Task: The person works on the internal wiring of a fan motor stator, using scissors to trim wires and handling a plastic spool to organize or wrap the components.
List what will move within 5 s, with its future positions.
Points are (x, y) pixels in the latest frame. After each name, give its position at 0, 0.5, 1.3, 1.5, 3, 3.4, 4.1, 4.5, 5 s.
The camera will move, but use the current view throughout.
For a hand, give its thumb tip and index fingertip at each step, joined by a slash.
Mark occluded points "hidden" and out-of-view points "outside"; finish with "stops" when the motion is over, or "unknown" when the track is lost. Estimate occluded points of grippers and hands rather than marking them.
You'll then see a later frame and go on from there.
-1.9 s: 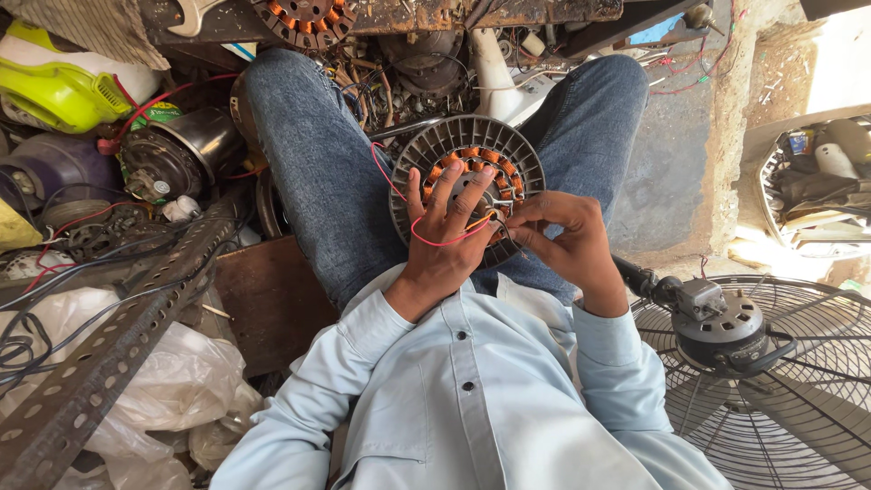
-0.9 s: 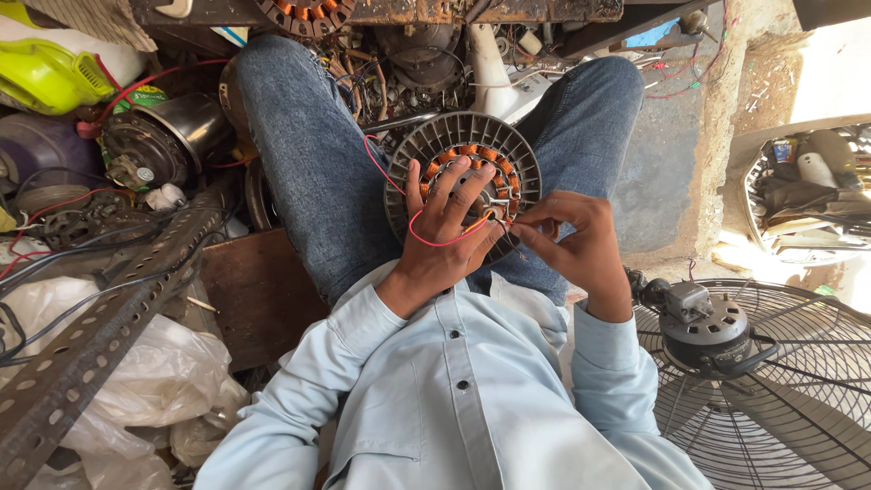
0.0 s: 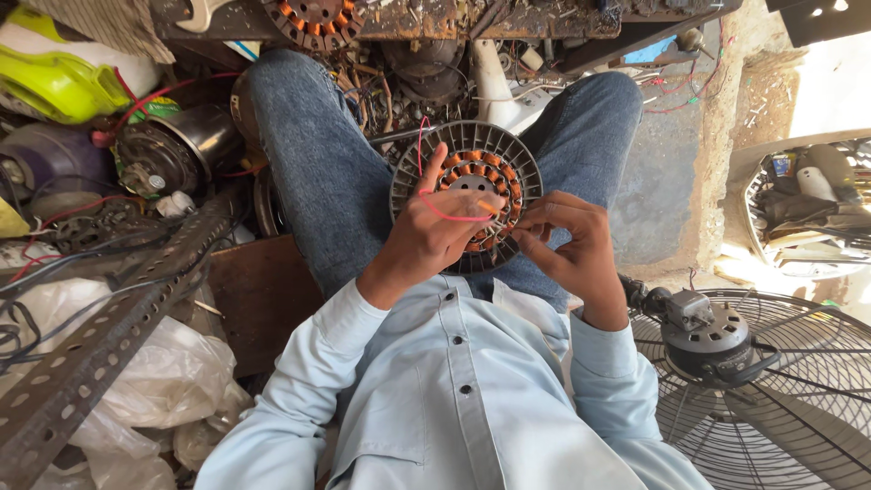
left hand: (485, 218)/(495, 214) (499, 245)/(502, 225) (486, 235)/(488, 226) (483, 240)/(492, 224) (486, 233)/(489, 226) (487, 234)/(492, 223) (480, 230)/(489, 216) (482, 237)/(487, 227) (482, 239)/(487, 227)
right hand: (518, 233)/(518, 223) (511, 237)/(511, 228) (515, 233)/(500, 212) (513, 234)/(508, 221) (516, 211)/(520, 211) (516, 225)/(516, 218) (514, 230)/(510, 212) (511, 237)/(510, 223) (520, 232)/(513, 218)

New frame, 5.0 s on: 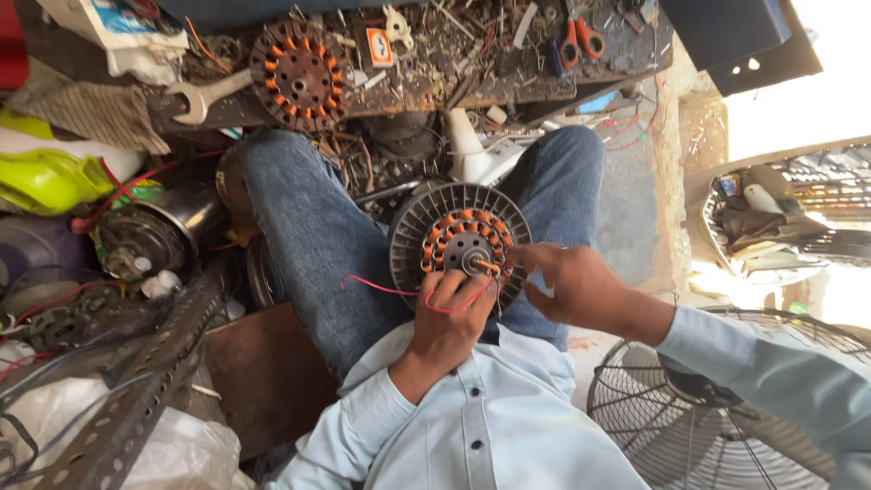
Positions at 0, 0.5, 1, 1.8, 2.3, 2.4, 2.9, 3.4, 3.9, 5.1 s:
left hand: (492, 294)/(496, 283) (489, 291)/(493, 280) (488, 288)/(490, 281) (492, 289)/(493, 283) (489, 290)/(490, 286) (490, 290)/(491, 285) (491, 290)/(493, 284) (489, 288)/(490, 285) (492, 290)/(502, 273) (494, 283)/(506, 258)
right hand: (526, 282)/(516, 269) (514, 283)/(516, 271) (516, 292)/(509, 278) (518, 296)/(514, 283) (517, 284)/(519, 281) (509, 286)/(514, 281) (510, 280)/(510, 285) (513, 290)/(509, 289) (509, 280)/(504, 280) (511, 277)/(510, 269)

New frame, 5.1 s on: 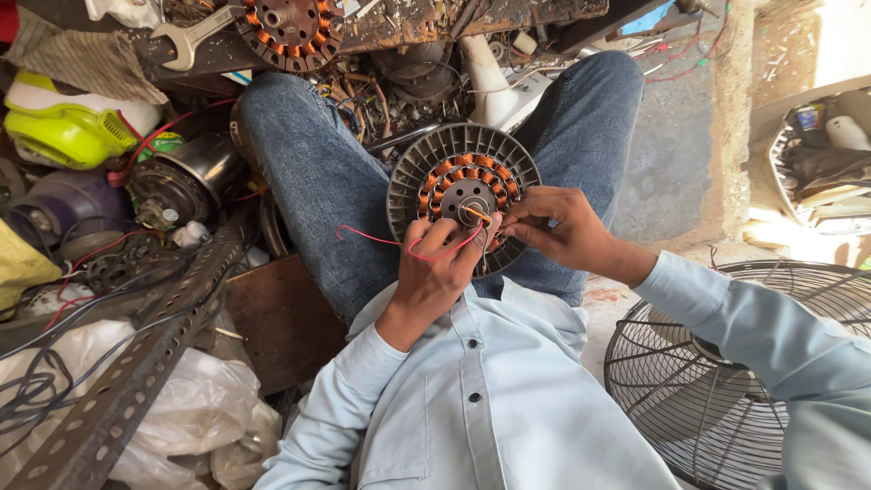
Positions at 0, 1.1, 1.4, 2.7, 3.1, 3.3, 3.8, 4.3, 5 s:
left hand: (487, 238)/(498, 212) (488, 236)/(500, 210) (487, 235)/(506, 210) (465, 239)/(469, 233) (455, 237)/(463, 231) (466, 238)/(467, 233) (478, 246)/(484, 233) stops
right hand: (508, 232)/(508, 224) (511, 242)/(507, 224) (504, 233)/(504, 222) (480, 249)/(484, 237) (484, 250)/(493, 229) (486, 245)/(489, 229) (496, 243)/(489, 229) (490, 243)/(490, 233) (489, 242)/(490, 233)

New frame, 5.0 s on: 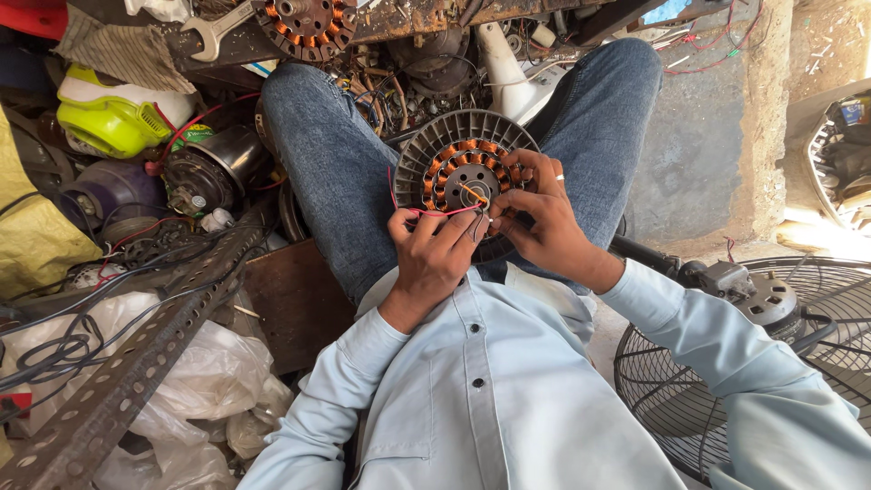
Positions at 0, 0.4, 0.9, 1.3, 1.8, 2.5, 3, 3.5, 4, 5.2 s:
left hand: (482, 225)/(482, 216) (484, 225)/(482, 219) (463, 220)/(475, 211) (455, 213)/(467, 201) (473, 218)/(476, 214) (474, 220)/(478, 209) (465, 212)/(470, 203) (467, 211)/(473, 204) (484, 217)/(479, 206) (492, 209)/(486, 192)
right hand: (495, 226)/(496, 216) (495, 228)/(496, 216) (480, 236)/(483, 212) (484, 221)/(489, 212) (482, 225)/(487, 211) (496, 221)/(492, 208) (487, 222)/(490, 212) (490, 223)/(493, 207) (499, 223)/(496, 207) (502, 222)/(496, 207)

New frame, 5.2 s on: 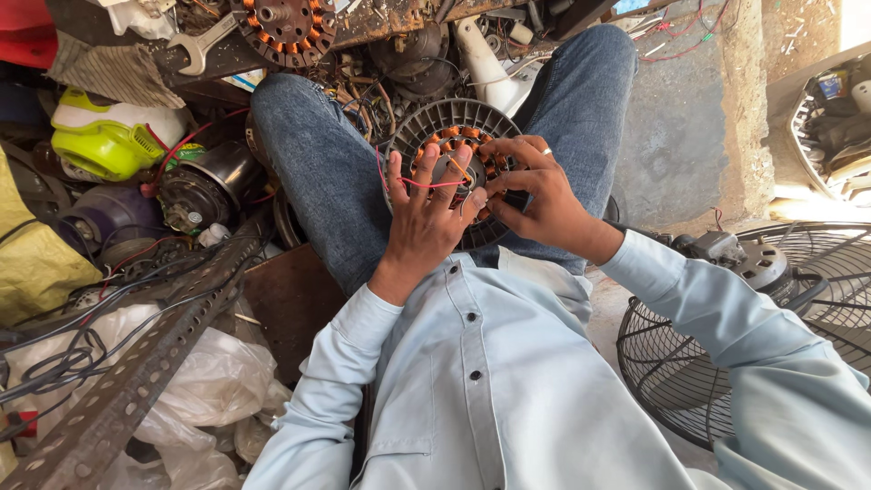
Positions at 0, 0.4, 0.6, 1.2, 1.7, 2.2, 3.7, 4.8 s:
left hand: (483, 196)/(475, 179) (481, 194)/(472, 183) (481, 197)/(476, 191) (476, 197)/(469, 196) (470, 200)/(470, 197) (463, 202)/(464, 195) (475, 195)/(479, 169) (465, 220)/(468, 213)
right hand: (494, 208)/(487, 192) (492, 208)/(488, 194) (492, 207)/(489, 193) (492, 210)/(491, 198) (492, 207)/(488, 196) (480, 217)/(480, 194) (503, 219)/(499, 209) (482, 219)/(487, 217)

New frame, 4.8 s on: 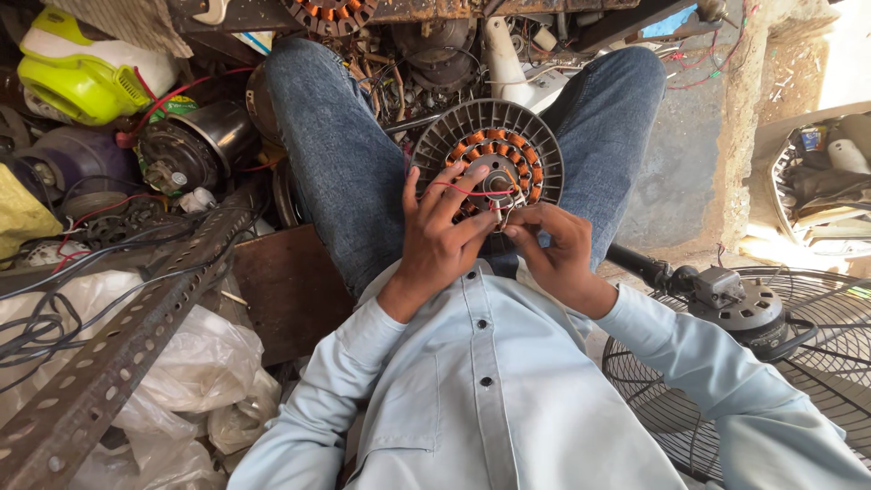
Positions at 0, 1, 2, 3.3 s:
fan motor stator with copper coils in black ribbed housing: (489, 171) (488, 178) (471, 175) (483, 191)
left hand: (491, 224)/(494, 217) (489, 224)/(491, 215) (489, 223)/(499, 215) (510, 223)/(516, 216)
right hand: (507, 225)/(513, 224) (517, 223)/(521, 218) outside (504, 120)/(500, 116)

